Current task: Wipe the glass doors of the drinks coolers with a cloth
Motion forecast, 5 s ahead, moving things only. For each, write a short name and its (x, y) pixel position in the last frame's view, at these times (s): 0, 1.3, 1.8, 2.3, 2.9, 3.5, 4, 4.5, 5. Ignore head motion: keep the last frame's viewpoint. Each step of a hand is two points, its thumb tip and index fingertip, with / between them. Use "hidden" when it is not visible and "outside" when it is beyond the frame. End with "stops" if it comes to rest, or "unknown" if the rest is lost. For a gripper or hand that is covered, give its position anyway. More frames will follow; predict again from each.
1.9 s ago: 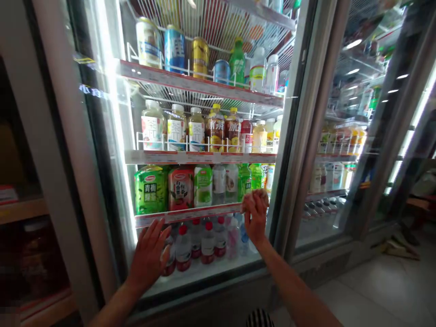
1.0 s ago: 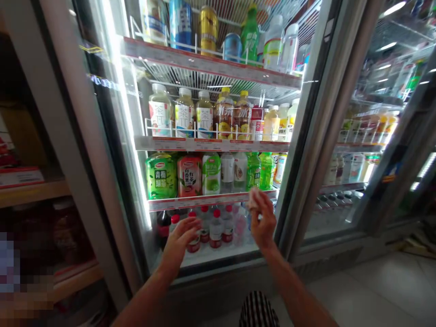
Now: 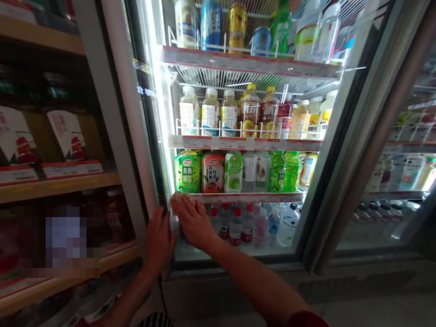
small beige wiping cloth: (178, 202) (274, 180) (255, 183) (297, 162) (223, 176) (264, 163) (291, 144) (321, 118) (227, 137)
left hand: (173, 229)/(170, 211) (214, 203)/(216, 185) (204, 198)/(200, 180) (197, 196)/(192, 177) (199, 195)/(195, 176) (201, 186)/(196, 169) (195, 171)/(189, 151) (198, 154)/(190, 131) (186, 155)/(174, 131)
right hand: (183, 222)/(172, 206) (272, 196)/(275, 179) (257, 192)/(254, 176) (267, 178)/(274, 159) (236, 185)/(228, 168) (269, 175)/(269, 157) (279, 156)/(283, 137) (290, 137)/(307, 111) (233, 151)/(228, 130)

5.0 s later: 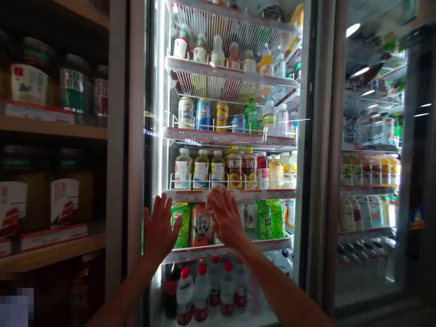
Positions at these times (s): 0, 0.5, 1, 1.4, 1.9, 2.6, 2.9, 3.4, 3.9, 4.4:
small beige wiping cloth: (217, 198) (245, 194) (238, 181) (242, 179) (210, 189) (202, 165) (182, 151) (226, 184) (177, 142) (227, 184)
left hand: (180, 216)/(171, 198) (178, 216)/(169, 199) (175, 215)/(169, 197) (171, 217)/(167, 198) (211, 194)/(208, 176) (205, 176)/(209, 161) (197, 169)/(196, 151) (217, 186)/(228, 176) (194, 165)/(195, 147) (215, 183)/(228, 173)
right hand: (222, 210)/(217, 193) (246, 206)/(242, 191) (231, 195)/(228, 178) (231, 193)/(229, 176) (230, 201)/(229, 185) (256, 190)/(259, 176) (256, 193)/(258, 179) stops

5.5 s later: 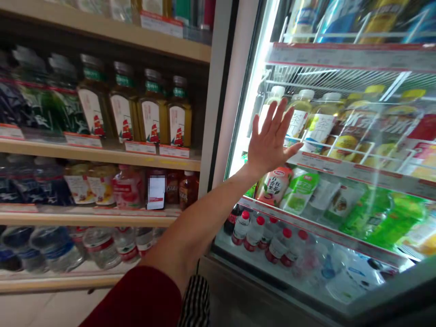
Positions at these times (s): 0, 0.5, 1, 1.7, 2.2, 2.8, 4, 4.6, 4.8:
small beige wiping cloth: hidden hidden outside (414, 157) outside outside (392, 248) (310, 216) (285, 204)
left hand: (304, 142)/(291, 109) (302, 143)/(290, 110) (302, 144)/(294, 108) (298, 144)/(301, 111) (330, 186)/(353, 164) (329, 193)/(350, 171) (296, 234)/(314, 222) (264, 217)/(274, 205) (255, 215)/(261, 200)

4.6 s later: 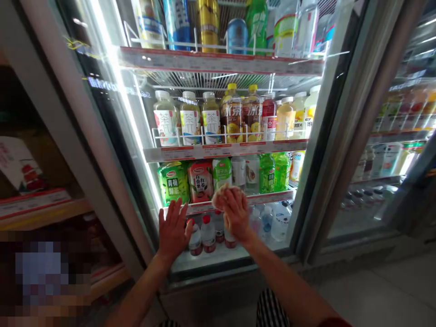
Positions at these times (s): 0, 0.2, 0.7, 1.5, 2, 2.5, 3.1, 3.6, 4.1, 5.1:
small beige wiping cloth: (223, 197) (204, 197) (159, 225) (170, 178) (197, 159) (236, 164) (291, 148) (257, 131) (310, 77) (97, 59)
left hand: (193, 218)/(190, 204) (184, 221)/(177, 206) (150, 232)/(139, 215) (153, 214)/(142, 196) (179, 189)/(170, 170) (200, 179)/(195, 159) (204, 177)/(202, 158) (206, 155)/(203, 131) (179, 117)/(171, 87) (66, 55)/(29, 9)
right hand: (224, 207)/(216, 194) (211, 210)/(200, 199) (165, 229)/(149, 223) (178, 195)/(162, 186) (203, 180)/(192, 165) (239, 175)/(234, 159) (283, 160)/(295, 142) (264, 141)/(261, 121) (282, 96)/(296, 68) (127, 80)/(86, 48)

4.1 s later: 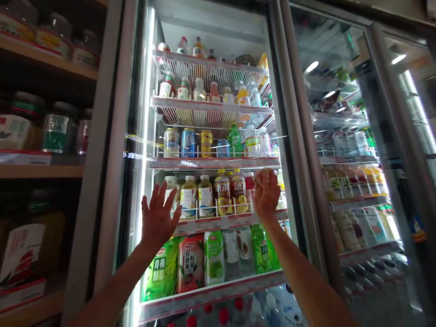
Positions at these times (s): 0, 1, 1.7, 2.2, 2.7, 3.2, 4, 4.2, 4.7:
small beige wiping cloth: (264, 178) (137, 178) (200, 148) (269, 146) (263, 168) (244, 190) (271, 204) (220, 226) (201, 195)
left hand: (179, 206)/(177, 188) (122, 181)/(114, 163) (153, 168)/(147, 152) (189, 168)/(185, 151) (207, 183)/(205, 165) (210, 206)/(210, 188) (201, 232)/(199, 210) (197, 238)/(194, 215) (161, 253)/(159, 230)
right hand: (251, 188)/(255, 173) (150, 186)/(133, 174) (209, 155)/(203, 140) (260, 154)/(263, 141) (261, 177)/(263, 162) (246, 200)/(243, 185) (260, 216)/(264, 200) (229, 231)/(223, 215) (198, 211)/(192, 195)

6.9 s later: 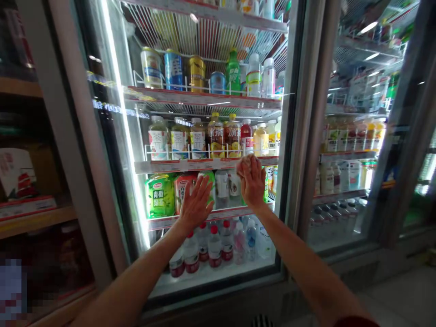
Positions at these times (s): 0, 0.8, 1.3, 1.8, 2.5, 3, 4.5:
small beige wiping cloth: (246, 166) (275, 185) (212, 225) (184, 216) (150, 232) (202, 216) (240, 176)
left hand: (213, 202)/(214, 184) (231, 215)/(234, 198) (194, 232)/(196, 213) (161, 237)/(157, 219) (129, 248)/(130, 228) (171, 238)/(172, 218) (197, 201)/(198, 184)
right hand: (241, 186)/(240, 172) (268, 196)/(273, 184) (221, 227)/(210, 218) (191, 230)/(177, 223) (159, 243)/(141, 237) (208, 228)/(198, 217) (238, 184)/(241, 169)

